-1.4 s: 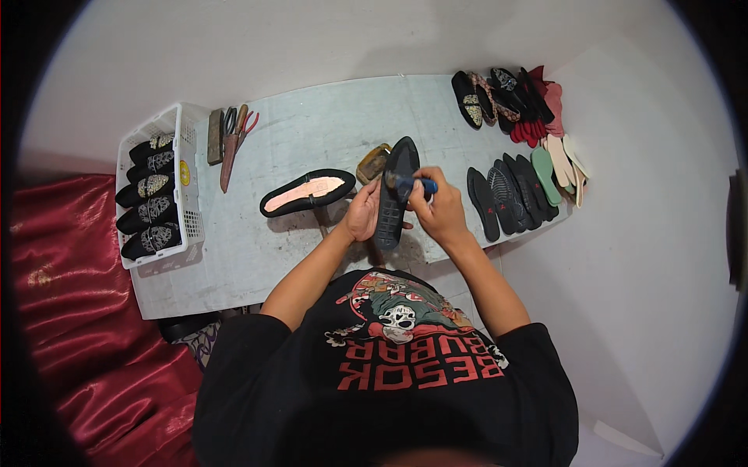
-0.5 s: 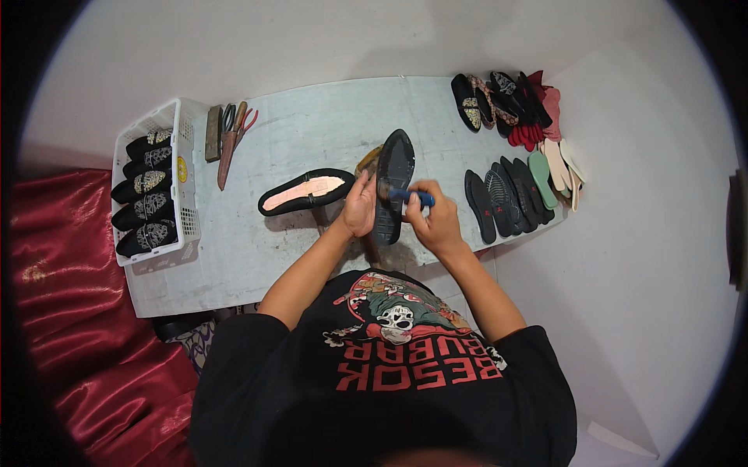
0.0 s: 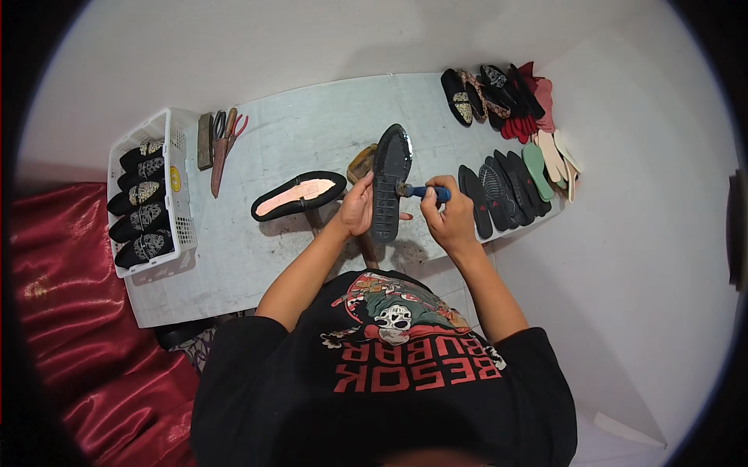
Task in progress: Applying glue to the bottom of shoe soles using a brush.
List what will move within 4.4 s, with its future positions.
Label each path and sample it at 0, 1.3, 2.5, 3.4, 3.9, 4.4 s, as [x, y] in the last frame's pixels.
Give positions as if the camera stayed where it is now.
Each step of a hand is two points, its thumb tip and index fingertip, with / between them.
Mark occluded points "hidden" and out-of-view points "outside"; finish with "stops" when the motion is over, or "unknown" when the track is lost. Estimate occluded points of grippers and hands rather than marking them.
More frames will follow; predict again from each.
blue-handled glue brush: [423, 191] [429, 162] [436, 154] [436, 157] [425, 194] [430, 188]
left hand: [370, 171]/[401, 171] [371, 181]/[396, 182] [375, 185]/[401, 182] [379, 182]/[401, 170] [374, 181]/[397, 171] [378, 170]/[394, 158]
right hand: [428, 189]/[433, 185] [434, 160]/[439, 157] [440, 154]/[444, 150] [439, 158]/[445, 153] [427, 192]/[432, 187] [432, 186]/[439, 182]

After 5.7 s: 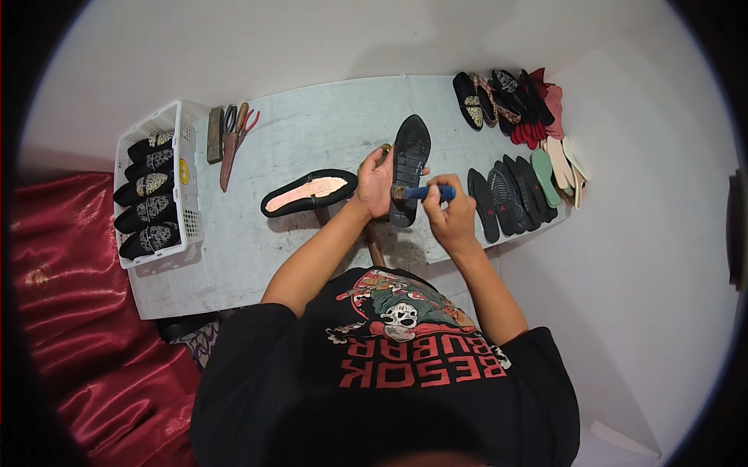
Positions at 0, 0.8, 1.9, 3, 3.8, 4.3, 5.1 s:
black rubber shoe sole: [408, 170] [402, 166] [406, 158] [402, 156] [403, 152] [404, 144] [403, 141]
blue-handled glue brush: [423, 193] [420, 185] [439, 160] [443, 185] [448, 168] [439, 198] [437, 171]
left hand: [381, 148]/[415, 143] [382, 146]/[410, 151] [382, 141]/[413, 149] [380, 140]/[410, 144] [378, 134]/[410, 137] [378, 126]/[411, 128] [379, 128]/[411, 130]
right hand: [429, 187]/[434, 184] [426, 183]/[429, 180] [443, 155]/[448, 152] [445, 180]/[450, 177] [449, 170]/[454, 166] [443, 192]/[448, 187] [443, 169]/[448, 164]

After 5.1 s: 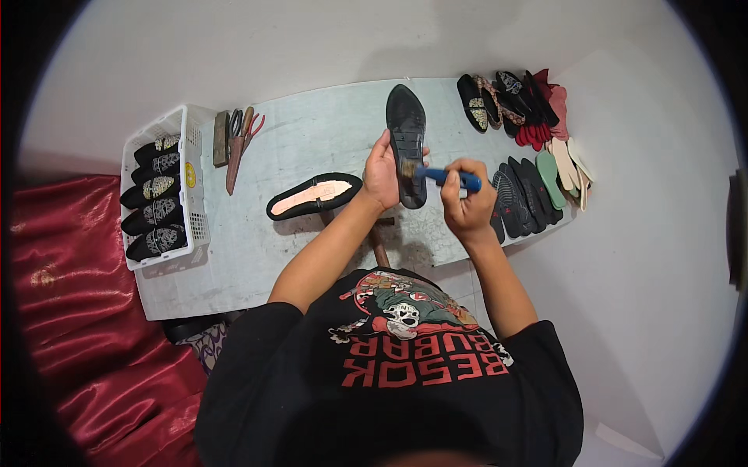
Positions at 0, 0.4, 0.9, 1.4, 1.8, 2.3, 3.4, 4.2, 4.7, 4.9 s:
black rubber shoe sole: [408, 145] [412, 153] [402, 141] [401, 141] [415, 148] [410, 148] [418, 154] [420, 153] [420, 158] [417, 160]
blue-handled glue brush: [441, 175] [432, 176] [432, 202] [436, 207] [464, 177] [460, 175] [454, 180] [449, 154] [466, 144] [447, 162]
left hand: [385, 131]/[416, 134] [391, 144]/[419, 145] [377, 129]/[410, 130] [376, 130]/[409, 130] [388, 131]/[422, 135] [383, 133]/[417, 136] [391, 143]/[428, 149] [394, 144]/[427, 149] [394, 150]/[425, 149] [389, 149]/[418, 141]
right hand: [447, 172]/[452, 168] [438, 172]/[443, 165] [436, 202]/[442, 194] [441, 205]/[447, 199] [466, 174]/[472, 170] [466, 173]/[470, 170] [456, 177]/[463, 172] [454, 150]/[460, 147] [473, 140]/[478, 139] [452, 160]/[456, 155]

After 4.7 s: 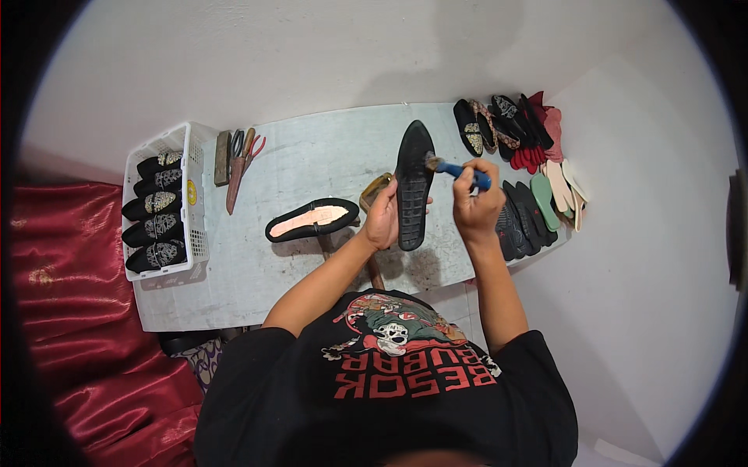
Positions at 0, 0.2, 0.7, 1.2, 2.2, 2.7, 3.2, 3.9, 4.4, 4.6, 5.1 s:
black rubber shoe sole: [414, 184] [410, 187] [417, 195] [418, 197] [408, 188] [408, 188] [411, 190] [410, 190] [409, 188] [407, 187] [417, 200]
blue-handled glue brush: [457, 172] [438, 190] [463, 155] [464, 154] [435, 179] [418, 203] [448, 194] [436, 199] [452, 190] [473, 185] [472, 173]
left hand: [388, 177]/[418, 176] [384, 176]/[412, 168] [398, 185]/[421, 174] [399, 186]/[422, 174] [387, 173]/[418, 170] [375, 171]/[410, 164] [387, 175]/[421, 174] [384, 173]/[417, 173] [387, 172]/[420, 172] [384, 171]/[417, 167] [398, 181]/[428, 180]
right hand: [464, 168]/[469, 166] [443, 188]/[447, 183] [463, 159]/[471, 153] [467, 155]/[475, 150] [439, 177]/[445, 172] [421, 202]/[428, 195] [450, 190]/[457, 186] [439, 199]/[445, 192] [456, 187]/[463, 183] [479, 184]/[484, 179] [477, 176]/[481, 170]

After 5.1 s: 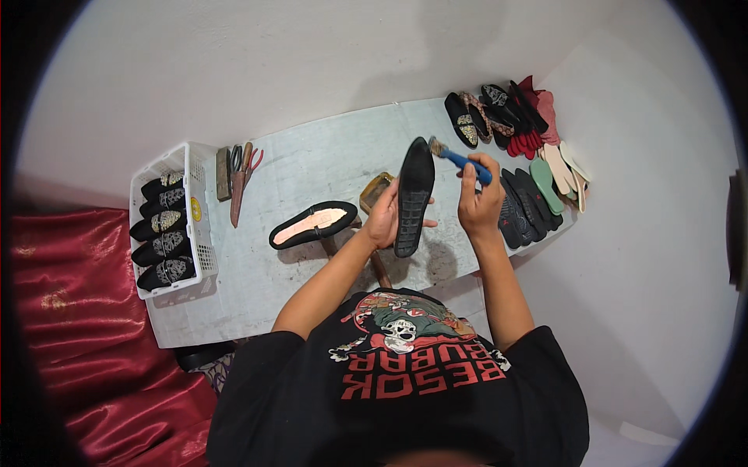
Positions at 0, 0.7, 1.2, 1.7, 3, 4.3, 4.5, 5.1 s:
black rubber shoe sole: [414, 196] [403, 229] [379, 237] [387, 255] [333, 235] [315, 230] stops
blue-handled glue brush: [460, 161] [453, 159] [396, 192] [389, 191] stops
left hand: [393, 179]/[422, 175] [401, 216]/[410, 203] [373, 238]/[381, 221] [384, 256]/[395, 245] [314, 261]/[296, 226] [289, 258]/[279, 231] [288, 257]/[280, 230] [289, 254]/[276, 224]
right hand: [468, 165]/[471, 158] [466, 161]/[462, 159] [402, 187]/[403, 191] [403, 226]/[403, 234] [377, 228]/[369, 208] [357, 229]/[352, 199] [355, 229]/[349, 201] [352, 233]/[351, 202]

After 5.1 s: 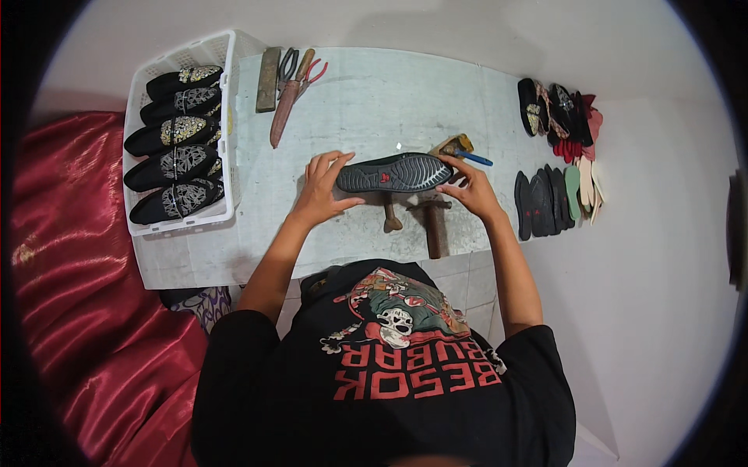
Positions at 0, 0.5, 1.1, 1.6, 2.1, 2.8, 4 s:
left hand: [359, 198]/[352, 159] [396, 191]/[404, 154] [388, 194]/[402, 153] [382, 193]/[391, 154] [368, 192]/[373, 157] [418, 169]/[422, 145] [424, 166]/[421, 146]
right hand: [438, 191]/[442, 158] [435, 187]/[442, 158] [437, 187]/[443, 157] [431, 189]/[440, 151] [426, 191]/[436, 154] [432, 188]/[439, 157] [432, 213]/[455, 196]

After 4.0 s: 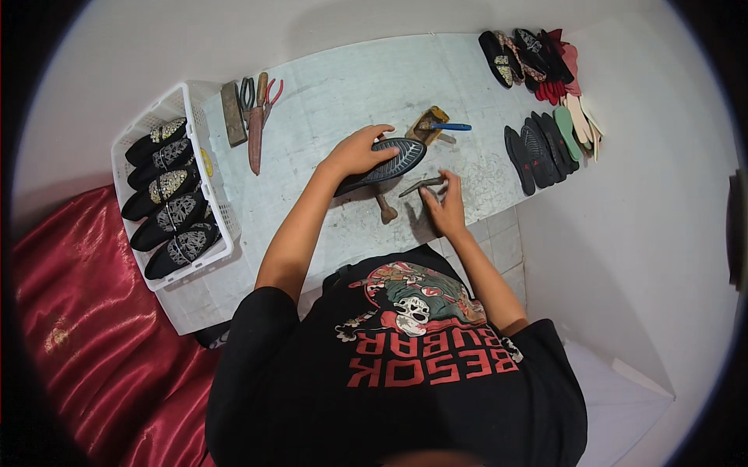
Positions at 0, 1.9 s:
right hand: [423, 194]/[442, 170] [433, 207]/[435, 205]

